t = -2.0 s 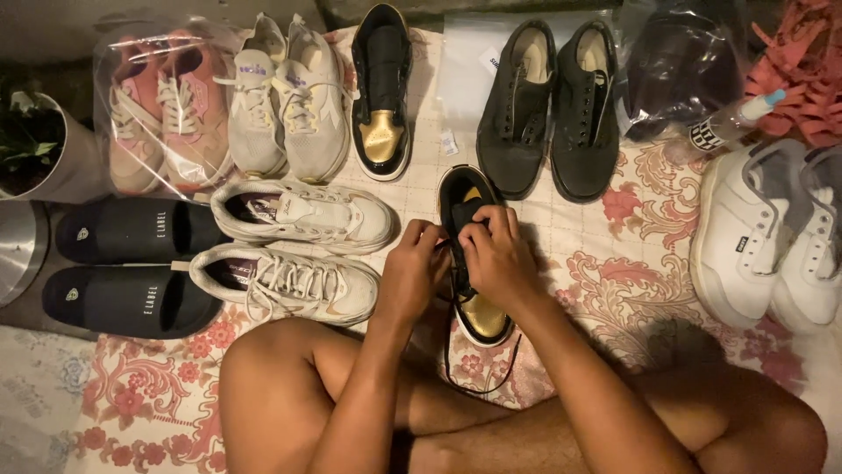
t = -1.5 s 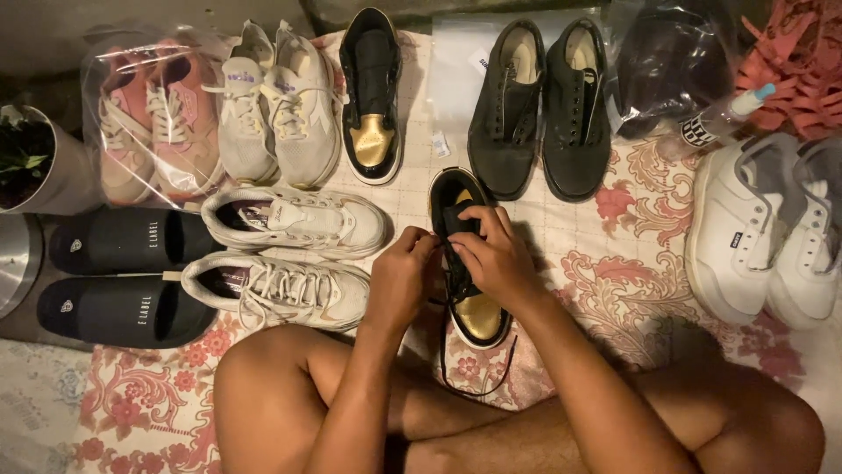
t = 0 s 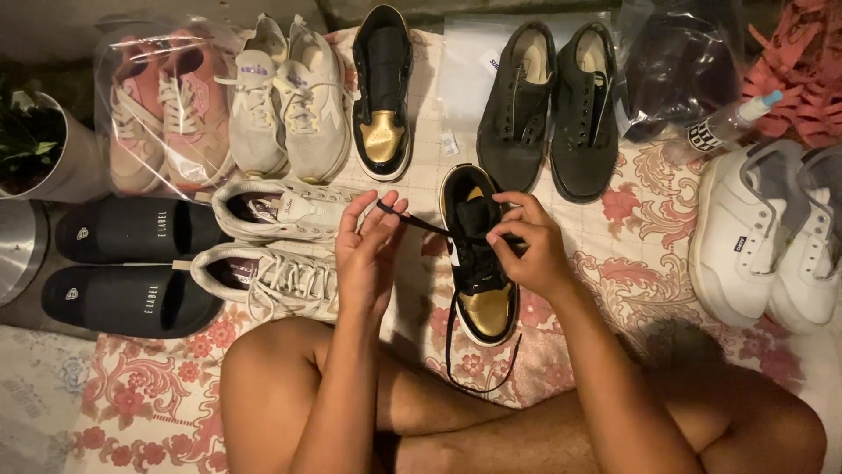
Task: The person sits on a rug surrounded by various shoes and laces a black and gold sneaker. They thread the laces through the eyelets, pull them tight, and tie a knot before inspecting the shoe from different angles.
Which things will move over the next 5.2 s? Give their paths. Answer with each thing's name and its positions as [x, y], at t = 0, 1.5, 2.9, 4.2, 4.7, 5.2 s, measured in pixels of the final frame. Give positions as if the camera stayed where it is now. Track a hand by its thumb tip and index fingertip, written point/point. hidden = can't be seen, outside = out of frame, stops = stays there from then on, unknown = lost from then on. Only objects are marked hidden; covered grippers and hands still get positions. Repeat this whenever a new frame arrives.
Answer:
black shoelace: [468, 253] [465, 270] [466, 269] [470, 265] [475, 263] [468, 271]
left hand: [393, 222]/[374, 196] [449, 254]/[462, 227] [445, 246]/[461, 232] [427, 249]/[440, 240] [434, 239]/[442, 239] [445, 249]/[443, 251]
right hand: [491, 232]/[491, 238] [468, 238]/[466, 236] [464, 234]/[465, 234] [479, 235]/[480, 239] [509, 248]/[509, 241] [464, 238]/[467, 236]

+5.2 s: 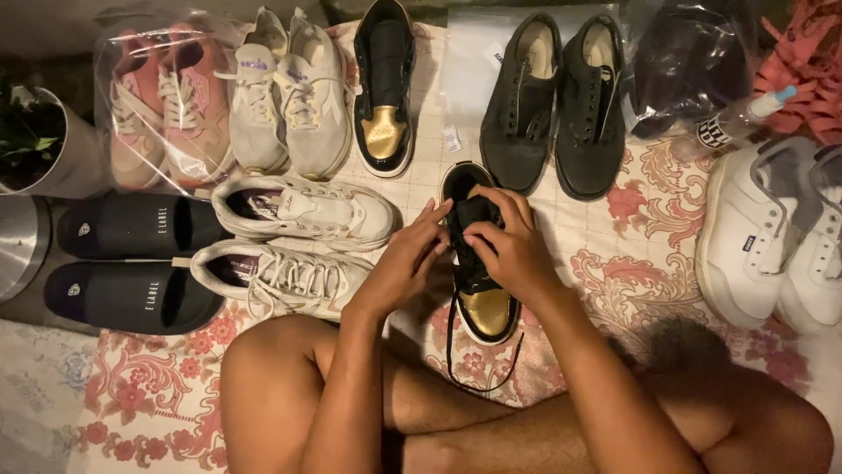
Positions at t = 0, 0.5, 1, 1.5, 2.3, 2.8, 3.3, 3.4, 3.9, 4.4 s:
left hand: [447, 244]/[444, 247] [442, 238]/[441, 242] [442, 236]/[441, 239] [443, 236]/[444, 239] [456, 251]/[459, 217] [454, 244]/[455, 223] [449, 250]/[458, 232] [446, 254]/[459, 234] [444, 252]/[459, 222] [441, 250]/[455, 222]
right hand: [466, 232]/[469, 230] [502, 235]/[504, 236] [512, 236]/[508, 233] [526, 244]/[519, 240] [468, 236]/[467, 232] [477, 234]/[478, 241] [470, 227]/[474, 232] [474, 227]/[477, 234] [461, 232]/[461, 230] [467, 231]/[468, 239]

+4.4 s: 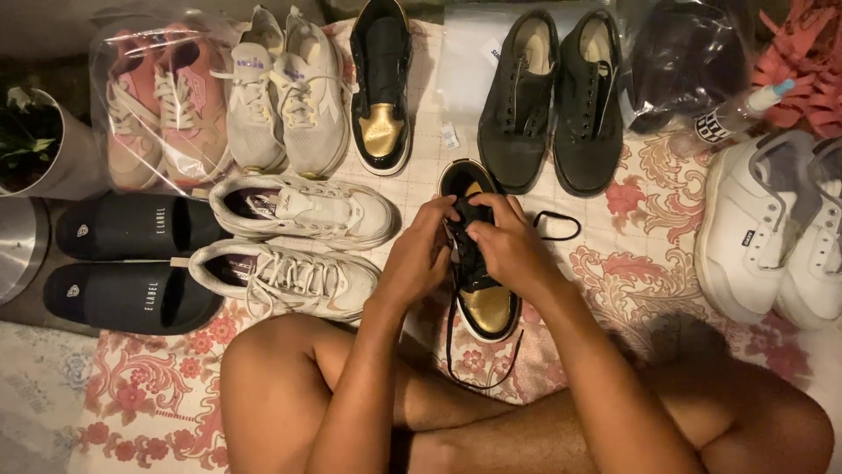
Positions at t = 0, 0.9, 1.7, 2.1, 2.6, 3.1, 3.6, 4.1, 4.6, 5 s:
black shoelace: [468, 265] [473, 261] [477, 263] [479, 265] [464, 275] [478, 263] stops
left hand: [443, 247]/[457, 219] [447, 247]/[462, 231] [438, 243]/[458, 215] [465, 241]/[462, 210] [457, 254]/[449, 254] [451, 258]/[447, 258] [475, 248]/[468, 230] [465, 245]/[459, 242] stops
right hand: [469, 228]/[470, 236] [479, 236]/[488, 238] [443, 320]/[448, 321] [449, 345]/[447, 344] [461, 270]/[483, 272] [507, 253]/[504, 259] [506, 243]/[502, 241] [505, 238]/[503, 238] stops

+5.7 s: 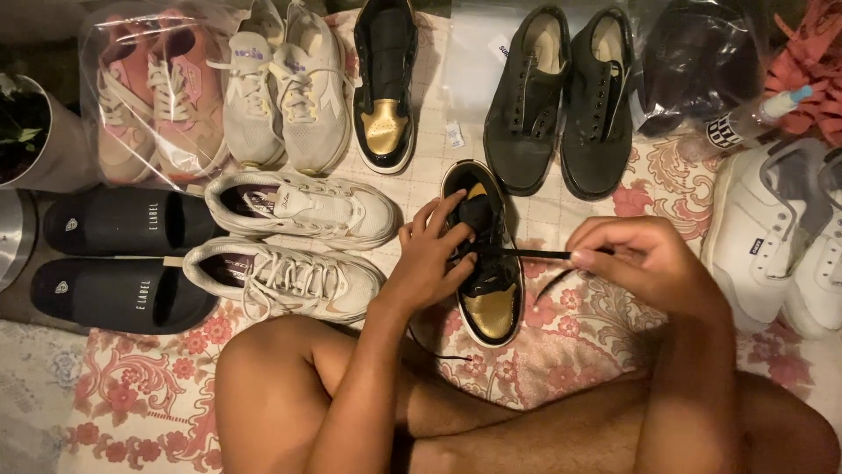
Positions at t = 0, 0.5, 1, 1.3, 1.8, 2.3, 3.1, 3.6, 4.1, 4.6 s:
black shoelace: [500, 255] [516, 262] [517, 262] [502, 258] [472, 263] [471, 262] [476, 263] [477, 267] [473, 259] [486, 262]
left hand: [470, 261]/[469, 239] [472, 262]/[464, 238] [477, 257]/[463, 236] [451, 263]/[465, 227] [453, 246]/[466, 218] [458, 243]/[465, 222] [460, 243]/[470, 236] [465, 242]/[473, 236] [467, 248]/[473, 239] [471, 255]/[475, 232]
right hand: [582, 265]/[575, 268] [736, 323]/[739, 336] outside/[841, 318] [615, 270]/[622, 301] [478, 246]/[472, 242] [481, 240]/[474, 240] [488, 242]/[484, 238] [488, 260]/[491, 243] [479, 271]/[484, 277] [507, 256]/[516, 245]

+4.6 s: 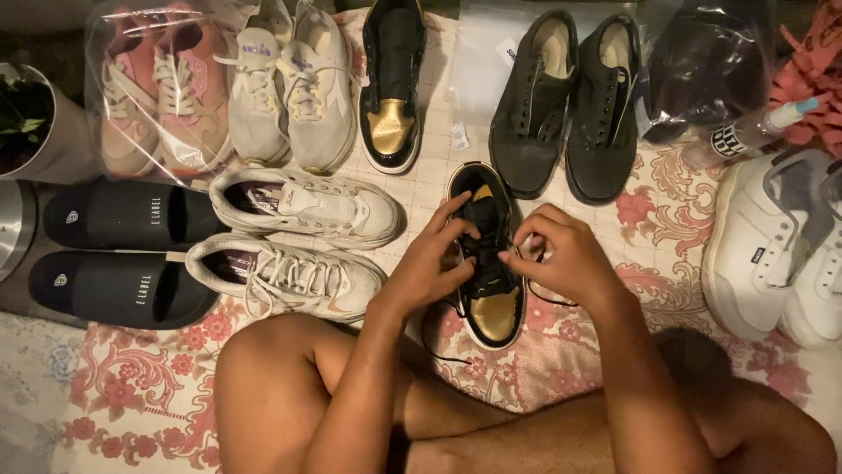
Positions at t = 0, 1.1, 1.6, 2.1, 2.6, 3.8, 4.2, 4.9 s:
black shoelace: [488, 265] [481, 262] [482, 260] [491, 263] [492, 262] [493, 262] [495, 262] [500, 252]
left hand: [474, 257]/[478, 234] [441, 253]/[441, 235] [430, 274]/[428, 253] [481, 250]/[471, 243] [482, 249]/[482, 246] [484, 249]/[480, 243] [493, 243]/[489, 245] [497, 250]/[489, 239]
right hand: [509, 258]/[518, 248] [494, 256]/[503, 250] [504, 247]/[509, 243] [508, 243]/[512, 240] [509, 239]/[509, 238] [510, 233]/[514, 229] [511, 229]/[513, 227] [520, 243]/[522, 242]

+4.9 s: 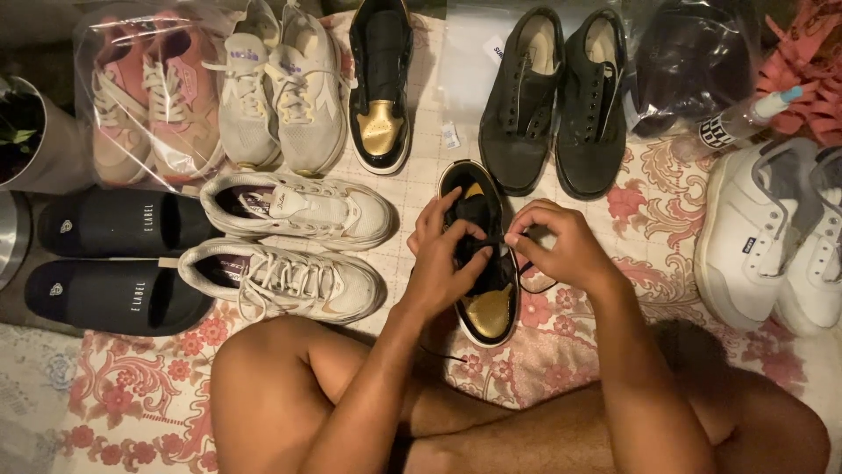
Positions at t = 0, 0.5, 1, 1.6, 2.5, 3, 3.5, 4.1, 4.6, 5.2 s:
black shoelace: [493, 250] [485, 248] [487, 265] [494, 273] [483, 264] [488, 264] [502, 263] [511, 262] [506, 254] [500, 247]
left hand: [490, 247]/[482, 237] [468, 245]/[463, 246] [467, 267]/[464, 269] [487, 277]/[483, 266] [426, 310]/[412, 275] [487, 270]/[478, 271] [504, 281]/[491, 278] [507, 260]/[501, 252] [483, 231]/[489, 224] [481, 231]/[491, 225]
right hand: [513, 241]/[515, 239] [516, 246]/[519, 245] [505, 254]/[503, 263] [505, 276]/[504, 283] [516, 263]/[517, 258] [501, 271]/[500, 248] [506, 256]/[510, 263] [535, 233]/[526, 225] [527, 227]/[521, 214] [520, 226]/[508, 218]

